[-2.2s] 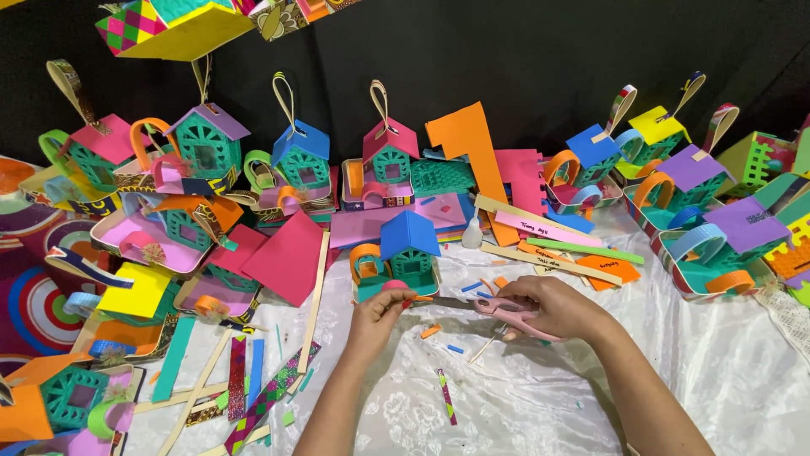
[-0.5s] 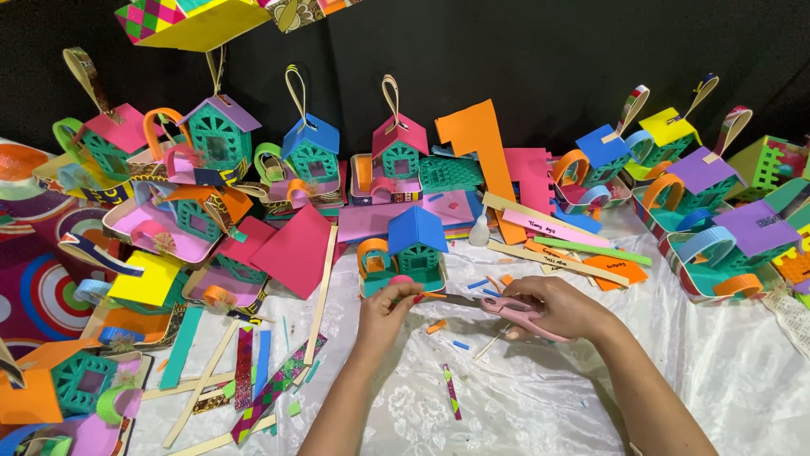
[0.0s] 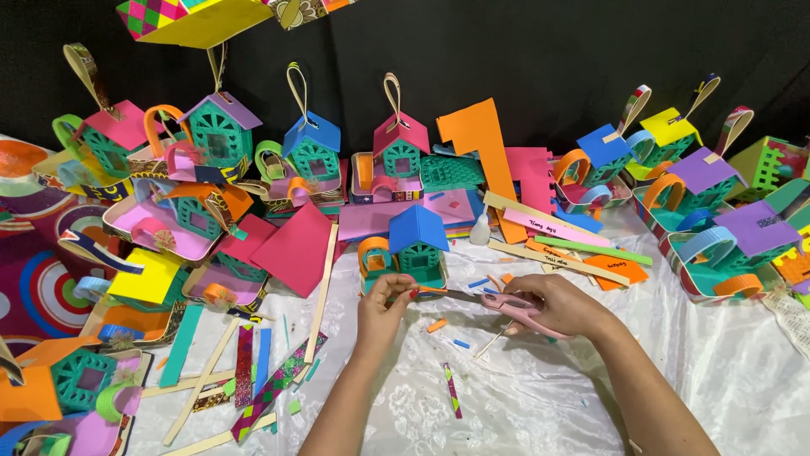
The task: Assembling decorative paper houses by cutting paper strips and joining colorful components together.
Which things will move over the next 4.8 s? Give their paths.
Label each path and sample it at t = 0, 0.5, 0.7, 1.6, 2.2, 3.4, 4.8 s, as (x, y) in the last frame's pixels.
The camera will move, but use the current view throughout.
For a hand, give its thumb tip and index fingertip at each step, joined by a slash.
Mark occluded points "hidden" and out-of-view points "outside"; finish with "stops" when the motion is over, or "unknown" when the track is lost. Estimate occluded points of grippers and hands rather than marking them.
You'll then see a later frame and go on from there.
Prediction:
left hand: (413, 291)/(411, 281) (415, 293)/(416, 284) (417, 295)/(417, 285) (416, 297)/(423, 289) (405, 292)/(410, 284) (419, 295)/(426, 291) (418, 294)/(424, 290)

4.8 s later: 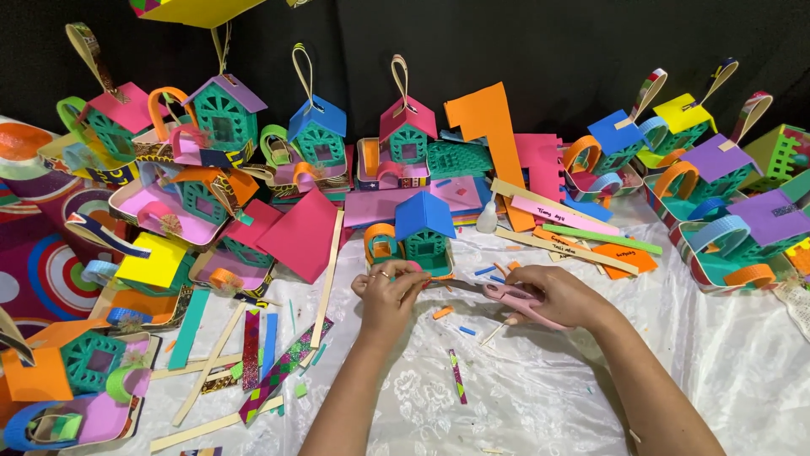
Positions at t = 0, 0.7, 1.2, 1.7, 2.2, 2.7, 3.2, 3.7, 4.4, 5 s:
pink-handled scissors: (501, 294) (505, 292) (518, 282) (519, 284) (479, 291) (475, 291) (471, 291) (477, 289) (487, 282) (502, 271)
thin orange strip: (439, 279) (446, 272) (470, 254) (464, 255) (426, 254) (429, 258) (430, 255) (438, 248) (458, 274) (473, 294)
left hand: (422, 282)/(428, 278) (422, 287)/(414, 261) (412, 295)/(393, 273) (410, 287)/(398, 271) (421, 269)/(422, 265) (416, 269)/(418, 265) (416, 267)/(419, 260) (425, 260)/(428, 253) (448, 248)/(452, 240) (422, 291)/(416, 277)
right hand: (503, 325)/(503, 286) (502, 319)/(504, 285) (519, 303)/(529, 280) (514, 307)/(523, 282) (470, 318)/(479, 285) (462, 317)/(473, 283) (455, 317)/(470, 282) (460, 311)/(477, 281) (461, 292)/(479, 274) (487, 285)/(510, 275)

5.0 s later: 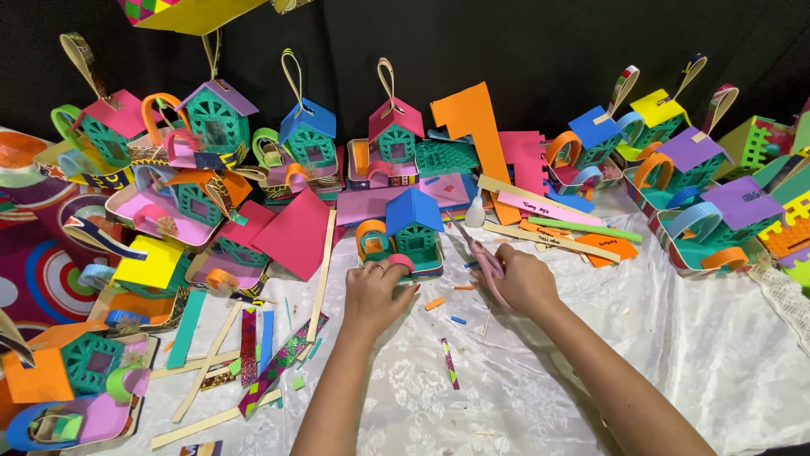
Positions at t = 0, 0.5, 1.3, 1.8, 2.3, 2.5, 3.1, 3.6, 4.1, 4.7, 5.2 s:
pink-handled scissors: (483, 260) (478, 260) (471, 240) stops
left hand: (413, 287)/(407, 274) (408, 280)/(408, 275) (476, 342)/(467, 320) (493, 352)/(493, 353) (429, 312)/(426, 296) (428, 315)/(430, 310) (434, 309)/(437, 300) (405, 290)/(400, 269) (394, 287)/(395, 265) (392, 293)/(394, 270) (392, 293)/(391, 274)
right hand: (475, 279)/(497, 269) (489, 283)/(489, 259) (480, 204)/(481, 203) (478, 206)/(476, 206) (459, 280)/(454, 282) (462, 292)/(459, 288) (485, 238)/(481, 235) (465, 275)/(465, 264) (421, 280)/(418, 263) (420, 281)/(418, 269) (420, 282)/(420, 270)

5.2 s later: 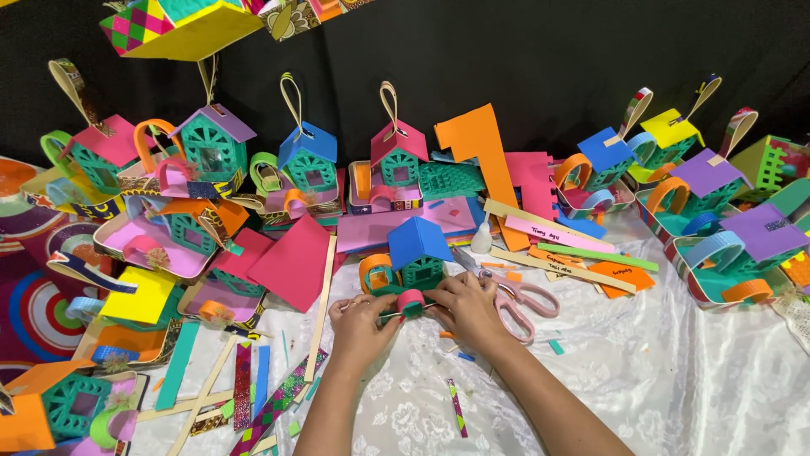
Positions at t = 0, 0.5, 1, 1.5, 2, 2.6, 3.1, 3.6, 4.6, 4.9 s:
left hand: (398, 320)/(397, 300) (402, 317)/(403, 298) (390, 314)/(385, 300) (399, 316)/(390, 301) (392, 306)/(380, 289) (404, 318)/(372, 284) (394, 315)/(371, 296) (393, 307)/(373, 298) (393, 316)/(370, 310) (395, 313)/(368, 312)
right hand: (427, 310)/(427, 296) (423, 309)/(413, 288) (421, 311)/(410, 290) (424, 313)/(419, 287) (434, 297)/(436, 285) (426, 315)/(432, 296) (437, 307)/(435, 302) (437, 299)/(442, 288) (479, 286)/(490, 272) (479, 282)/(490, 266)

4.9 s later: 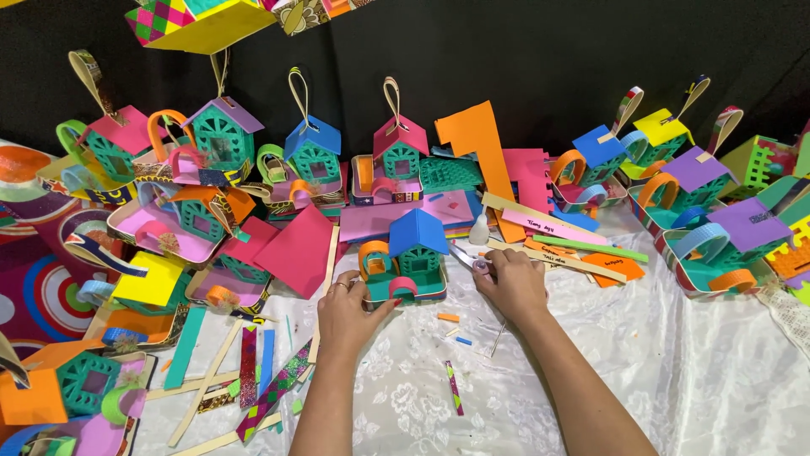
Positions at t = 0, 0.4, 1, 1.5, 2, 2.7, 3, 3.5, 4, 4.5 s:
left hand: (394, 302)/(369, 301) (388, 300)/(392, 288) (386, 299)/(382, 287) (387, 300)/(379, 290) (391, 306)/(381, 297) (394, 309)/(364, 286) (389, 310)/(363, 282) (389, 302)/(361, 278) (385, 290)/(369, 277) (380, 292)/(369, 289)
right hand: (475, 273)/(487, 258) (475, 269)/(476, 253) (439, 261)/(426, 236) (440, 251)/(433, 228) (453, 260)/(447, 233) (435, 296)/(442, 288) (437, 294)/(439, 285) (438, 295)/(442, 291) (436, 296)/(439, 292) (503, 262)/(503, 255)

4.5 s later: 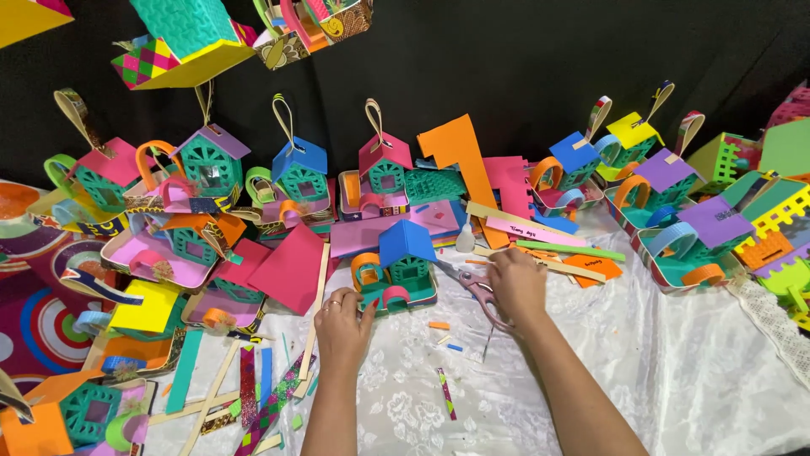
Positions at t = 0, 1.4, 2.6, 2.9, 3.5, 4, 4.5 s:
light green strip: (570, 250) (575, 251) (503, 250) (457, 289) (434, 295) (418, 300) (413, 318)
left hand: (373, 304)/(362, 301) (372, 304)/(358, 299) (369, 309)/(365, 300) (385, 318)/(379, 302) (401, 317)/(401, 302) (416, 321)/(414, 310) (420, 331)/(414, 301)
right hand: (490, 267)/(490, 260) (556, 255)/(547, 249) (505, 246)/(512, 233) (472, 277)/(506, 242) (459, 281)/(461, 274) (427, 317)/(426, 317) (423, 330)/(426, 320)

